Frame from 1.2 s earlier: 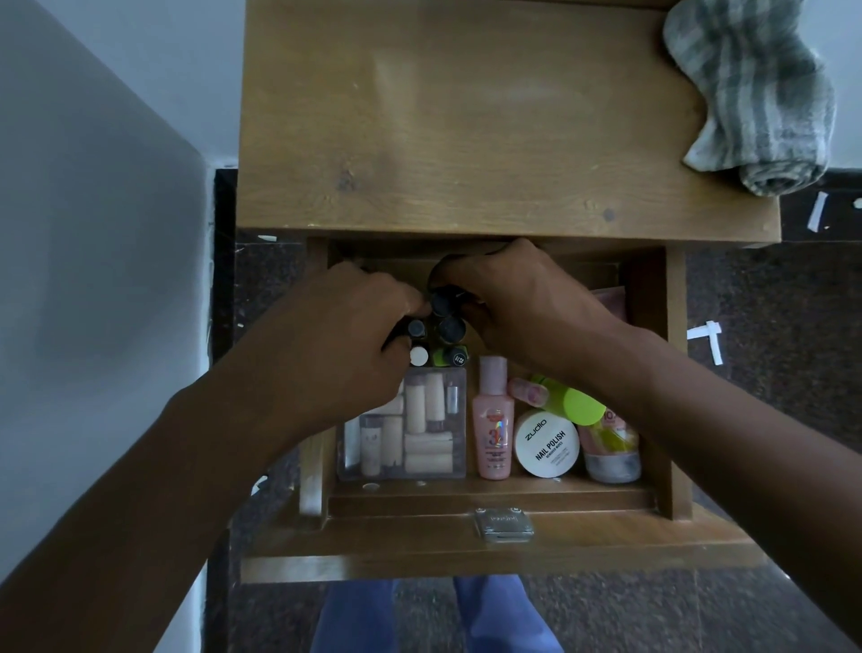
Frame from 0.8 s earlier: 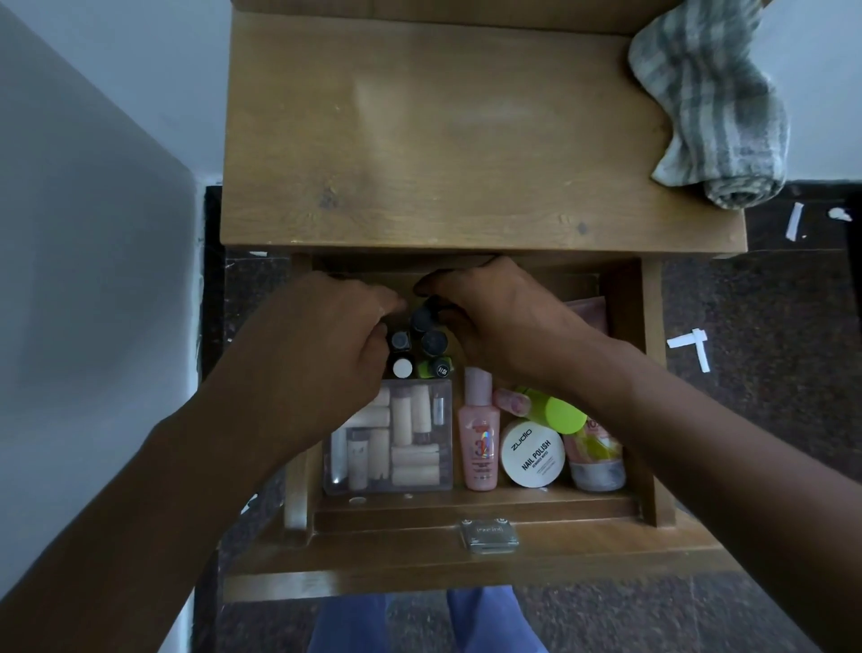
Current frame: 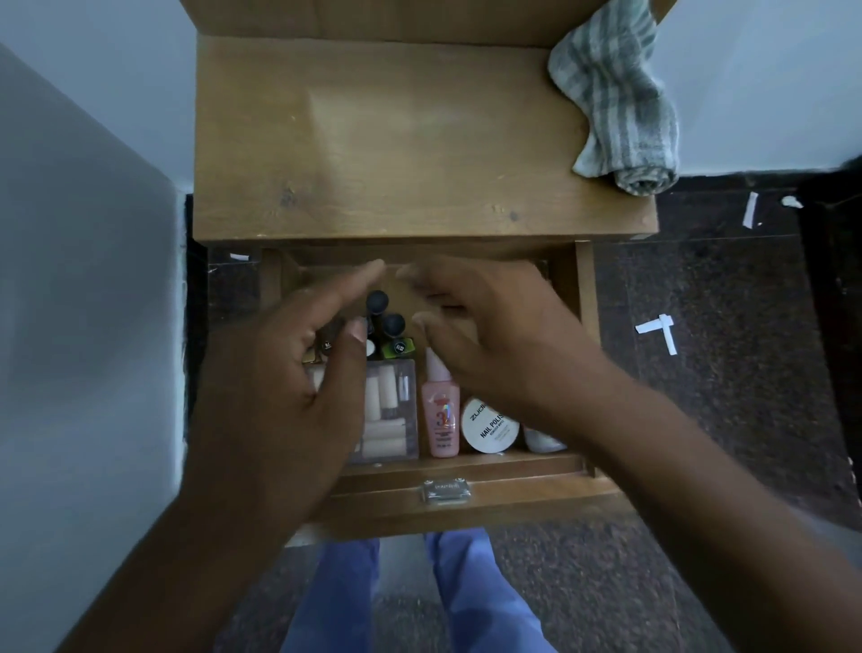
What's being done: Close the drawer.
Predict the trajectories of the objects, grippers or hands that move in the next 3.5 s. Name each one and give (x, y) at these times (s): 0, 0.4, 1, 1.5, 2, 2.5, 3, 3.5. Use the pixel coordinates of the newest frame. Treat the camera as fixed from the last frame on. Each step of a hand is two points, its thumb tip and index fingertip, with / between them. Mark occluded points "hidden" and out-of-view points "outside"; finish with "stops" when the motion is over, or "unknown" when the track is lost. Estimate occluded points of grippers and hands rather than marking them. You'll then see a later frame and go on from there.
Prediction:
wooden drawer: (438, 411) (438, 411) (446, 395) (443, 365) (438, 319) (439, 281) (432, 257) (427, 254)
left hand: (356, 322)/(375, 257) (396, 477)/(401, 426) (375, 498)/(394, 532) (347, 412)/(394, 410) (329, 317)/(386, 352) (318, 229)/(382, 268) (311, 169)/(377, 238) (309, 165)/(373, 206)
right hand: (421, 316)/(403, 274) (460, 443)/(449, 399) (521, 475)/(480, 481) (521, 410)/(485, 415) (519, 319)/(498, 340) (519, 262)/(499, 290) (509, 205)/(482, 246) (509, 189)/(481, 221)

